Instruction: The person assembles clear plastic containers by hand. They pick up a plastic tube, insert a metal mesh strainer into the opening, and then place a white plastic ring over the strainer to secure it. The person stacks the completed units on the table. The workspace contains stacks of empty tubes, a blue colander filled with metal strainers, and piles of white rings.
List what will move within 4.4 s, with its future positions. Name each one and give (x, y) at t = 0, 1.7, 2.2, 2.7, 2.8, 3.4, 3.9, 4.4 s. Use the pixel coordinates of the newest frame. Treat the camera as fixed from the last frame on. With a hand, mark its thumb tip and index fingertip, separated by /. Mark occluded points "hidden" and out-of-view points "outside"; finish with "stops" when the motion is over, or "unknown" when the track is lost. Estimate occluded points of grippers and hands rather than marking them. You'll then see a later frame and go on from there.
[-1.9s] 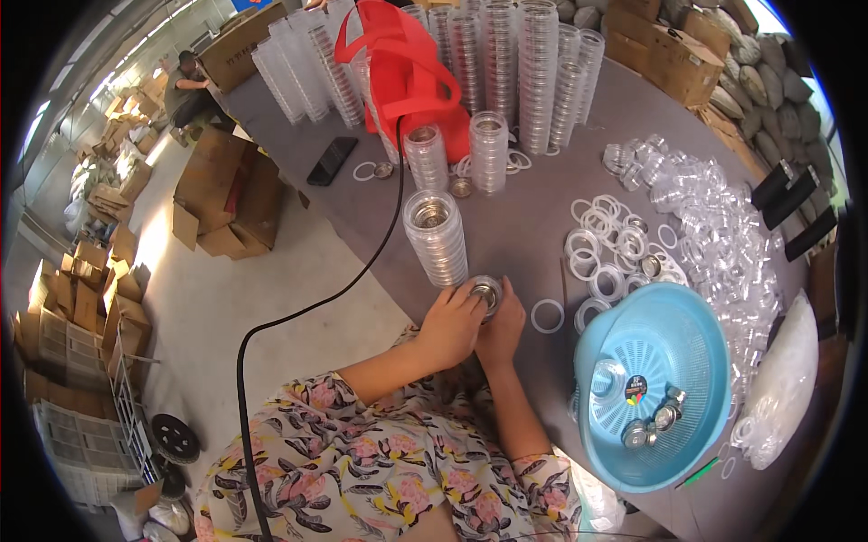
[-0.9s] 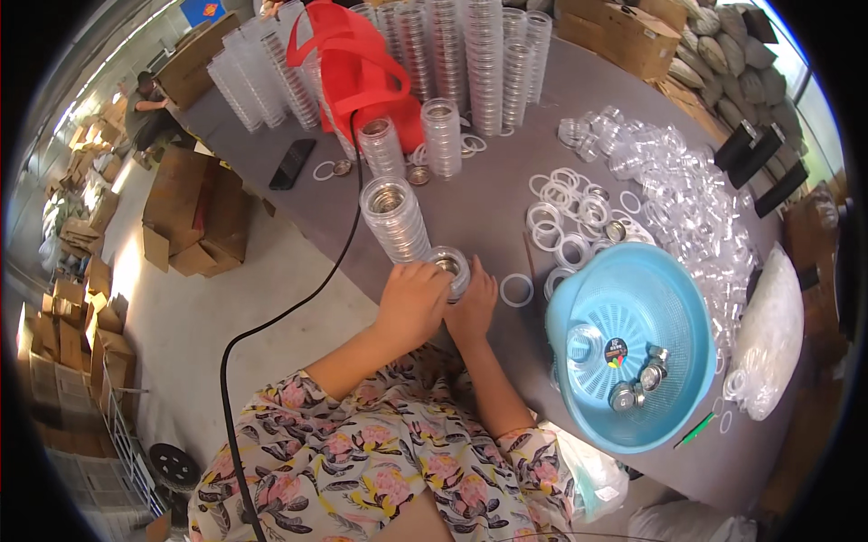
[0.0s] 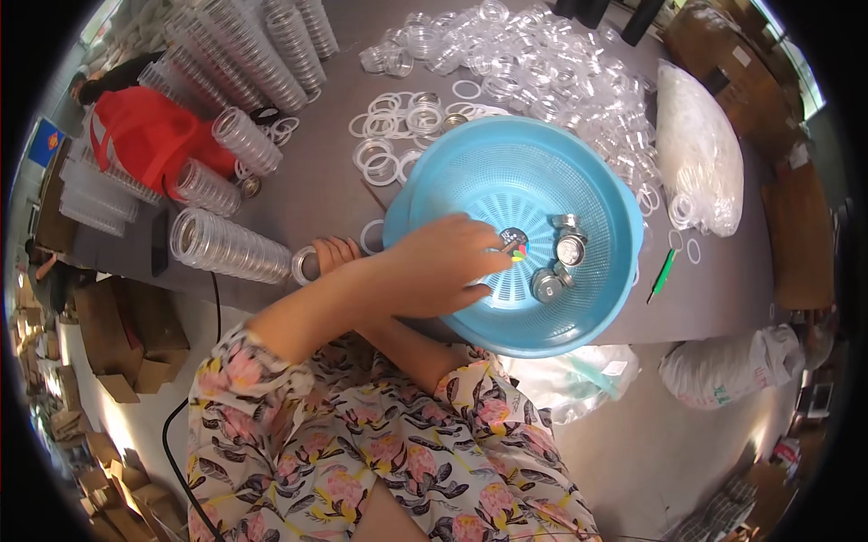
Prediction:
short stack of clear plastic containers: (309, 266) (317, 263) (317, 265) (319, 263) (319, 263) (194, 225) (201, 222) (223, 256)
metal mesh strainer: (570, 251) (569, 255) (294, 267) (315, 261) (316, 260) (204, 215) (209, 217) (208, 247)
left hand: (477, 294)/(510, 269) (560, 302)/(558, 295) (305, 289)/(300, 273) (322, 293)/(325, 269) (324, 291)/(327, 268) (227, 305)/(198, 285) (266, 271)/(221, 230) (232, 296)/(203, 218)
right hand: (309, 272)/(315, 239) (324, 274)/(328, 243) (315, 283)/(325, 227) (324, 273)/(327, 227) (327, 271)/(327, 229) (201, 262)/(189, 180) (208, 252)/(191, 181) (223, 296)/(232, 221)

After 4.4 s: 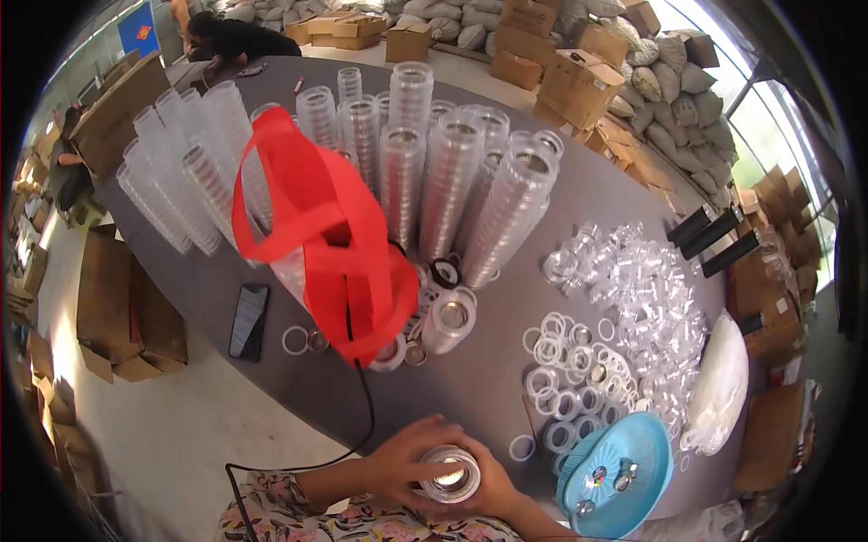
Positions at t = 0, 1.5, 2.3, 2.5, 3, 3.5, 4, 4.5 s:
tall stack of clear plastic containers: (446, 474) (452, 474) (447, 468) (443, 467) (423, 447) (497, 392) (630, 178) (573, 136)
short stack of clear plastic containers: (448, 476) (455, 476) (449, 470) (444, 469) (422, 448) (497, 392) (640, 155) (577, 111)
metal mesh strainer: (449, 476) (457, 475) (452, 468) (447, 468) (424, 447) (500, 391) (644, 148) (577, 103)
left hand: (444, 504)/(455, 454) (442, 496)/(476, 465) (439, 485)/(477, 457) (433, 482)/(464, 459) (420, 473)/(453, 444) (511, 410)/(560, 367) (641, 168)/(667, 151) (581, 123)/(593, 107)
right hand: (435, 502)/(448, 435) (437, 438)/(456, 418) (431, 448)/(446, 428) (424, 453)/(437, 433) (408, 450)/(434, 422) (454, 403)/(491, 371) (562, 220)/(595, 201) (531, 183)/(556, 165)

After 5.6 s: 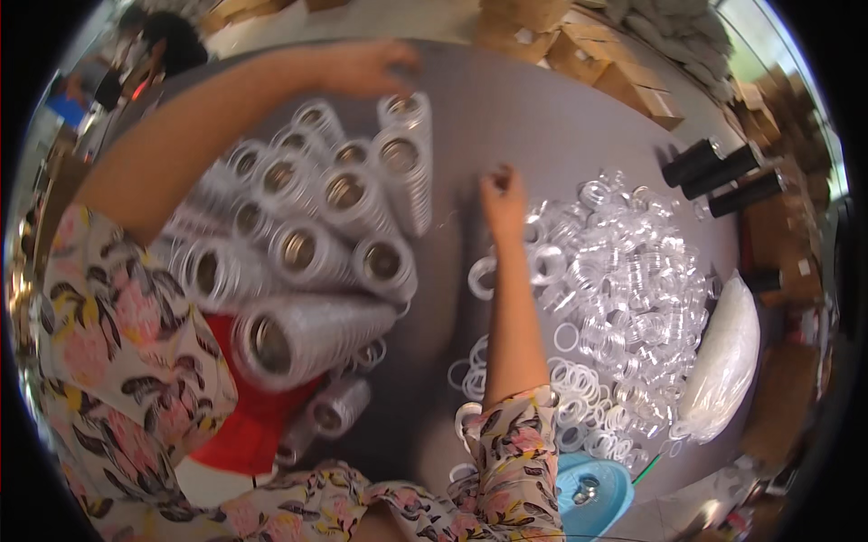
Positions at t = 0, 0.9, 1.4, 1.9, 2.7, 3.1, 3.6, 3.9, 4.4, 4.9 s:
stack of empty clear plastic containers: (340, 406) (335, 407) (356, 389) (346, 385) (359, 398) (376, 434) (400, 474) stops
small bunch of clear plastic containers: hidden hidden hidden (320, 393) (351, 417) (373, 448) (397, 487) (367, 496) (349, 472) (349, 472)
metal mesh strainer: (335, 410) (335, 410) (335, 410) (335, 410) hidden hidden hidden hidden (366, 431) (396, 480)
left hand: (414, 96)/(425, 69) (292, 442)/(325, 410) (322, 420)/(355, 386) (310, 415)/(340, 371) (342, 431)/(367, 395) (369, 457)/(394, 424) (396, 495)/(417, 466) (378, 503)/(374, 469) (376, 456)/(367, 435) (389, 489)/(395, 487)
right hand: (489, 183)/(509, 167) (387, 395)/(408, 367) (353, 393)/(377, 365) (347, 392)/(374, 365) (354, 401)/(381, 375) (364, 430)/(398, 408) (387, 468)/(423, 446) (379, 475)/(412, 452) (391, 489)/(436, 470) (430, 526)/(451, 513)

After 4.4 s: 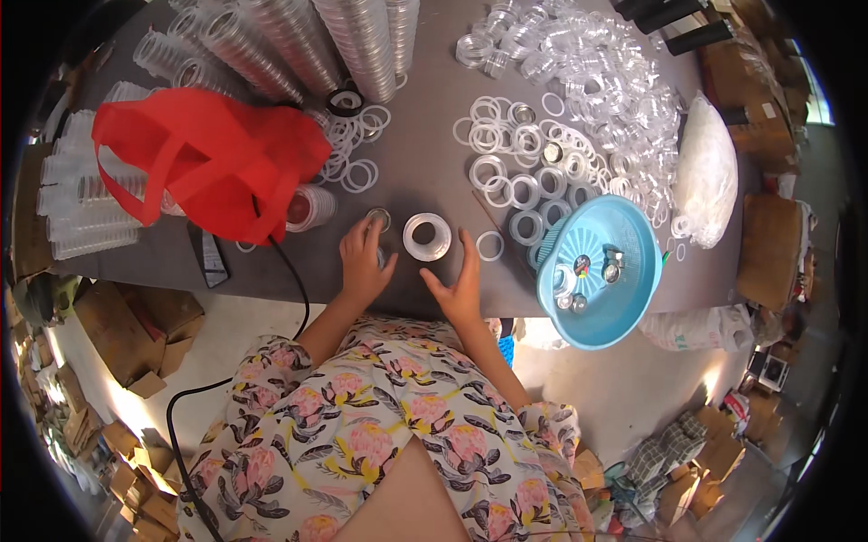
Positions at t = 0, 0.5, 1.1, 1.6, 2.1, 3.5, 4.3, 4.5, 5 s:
metal mesh strainer: (378, 220) (425, 239) (422, 237) (432, 240) hidden (417, 247) (431, 206) (447, 194) (433, 220)
metal mesh strainer: hidden (581, 301) (577, 305) (596, 288) (437, 260) (384, 254) (407, 250) (429, 242) hidden
clear plastic container: hidden hidden hidden hidden hidden (416, 244) (430, 202) (446, 190) (430, 218)
left hand: (393, 254)/(381, 221) (419, 262)/(426, 254) (409, 264)/(417, 248) (436, 299)/(436, 286) (428, 265)/(435, 256) (378, 261)/(375, 251) (407, 257)/(410, 249) (421, 247)/(426, 236) (422, 259)/(413, 235)
right hand: (419, 273)/(464, 230) (478, 286)/(497, 255) (577, 306)/(599, 275) (580, 297)/(594, 275) (568, 299)/(568, 259) (421, 256)/(402, 236) (430, 191)/(422, 181) (443, 181)/(437, 173) (420, 239)/(422, 190)

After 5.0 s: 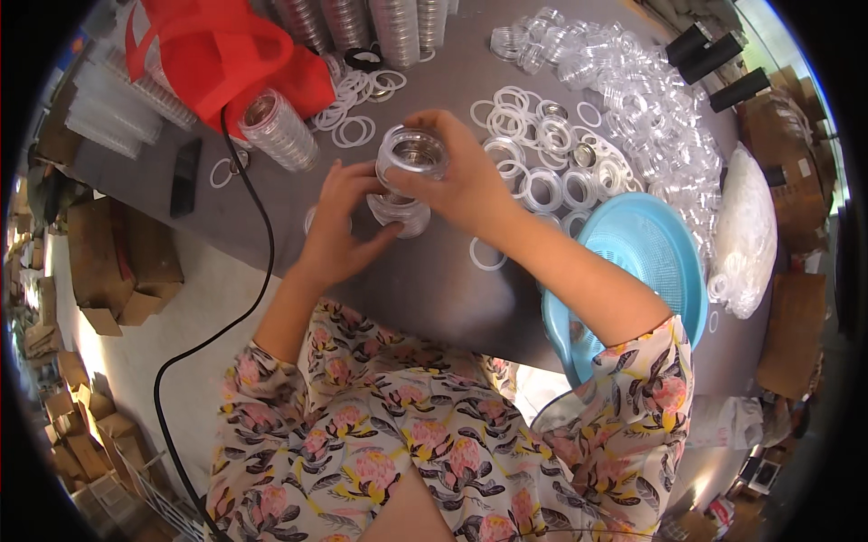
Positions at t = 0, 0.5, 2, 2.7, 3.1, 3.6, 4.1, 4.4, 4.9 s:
stack of empty clear plastic containers: (401, 210) (392, 195) (405, 206) (405, 206) (405, 206) (405, 206) (398, 211) stops
metal mesh strainer: (414, 153) (389, 183) hidden hidden hidden hidden hidden hidden hidden
clear plastic container: (412, 159) (391, 186) hidden hidden hidden hidden hidden hidden hidden
metal mesh strainer: hidden hidden hidden (642, 313) (528, 291) (397, 193) (376, 190) (314, 197) (312, 211)
clear plastic container: hidden hidden (402, 200) (402, 200) (402, 200) (402, 200) (381, 193) (318, 200) (317, 215)
left hand: (394, 227)/(387, 183) (400, 226)/(370, 157) (351, 271)/(332, 238) (368, 280)/(361, 252) (492, 317)/(509, 305) (395, 218)/(399, 208) (374, 205)/(375, 195) (325, 221)/(323, 208) (318, 236)/(315, 210)
right hand: (391, 179)/(411, 123) (400, 235)/(410, 135) (622, 343)/(634, 296) (637, 310)/(643, 300) (512, 286)/(493, 275) (437, 241)/(436, 185) (402, 241)/(403, 188) (430, 218)/(427, 155) (634, 291)/(641, 270)

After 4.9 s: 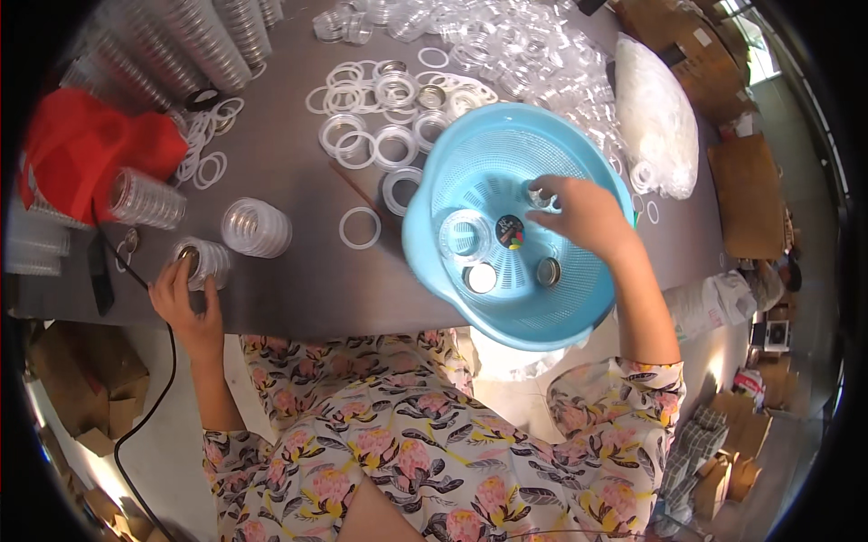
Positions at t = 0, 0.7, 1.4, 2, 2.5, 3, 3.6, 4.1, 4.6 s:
metal mesh strainer: (541, 198) (541, 176) (233, 229) (249, 221) (168, 246) (180, 260) stops
clear plastic container: (244, 225) (244, 225) (244, 225) (252, 225) (171, 248) (184, 261) stops
metal mesh strainer: (480, 278) (480, 278) (480, 278) (480, 278) (480, 278) (480, 278) (497, 280) (276, 269) (248, 229)
left hand: (206, 279)/(190, 256) (224, 299)/(221, 282) (250, 265)/(243, 250) (257, 250)/(255, 233) (186, 268)/(178, 254) (219, 276)/(210, 253) (251, 284)/(252, 268) (311, 286)/(298, 256) (273, 252)/(263, 222)
right hand: (533, 210)/(535, 185) (543, 194)/(538, 176) (378, 222)/(344, 156) (447, 224)/(432, 192) (439, 247)/(427, 214) (491, 291)/(479, 265) (500, 286)/(514, 262) (336, 321)/(329, 248) (365, 390)/(351, 355)

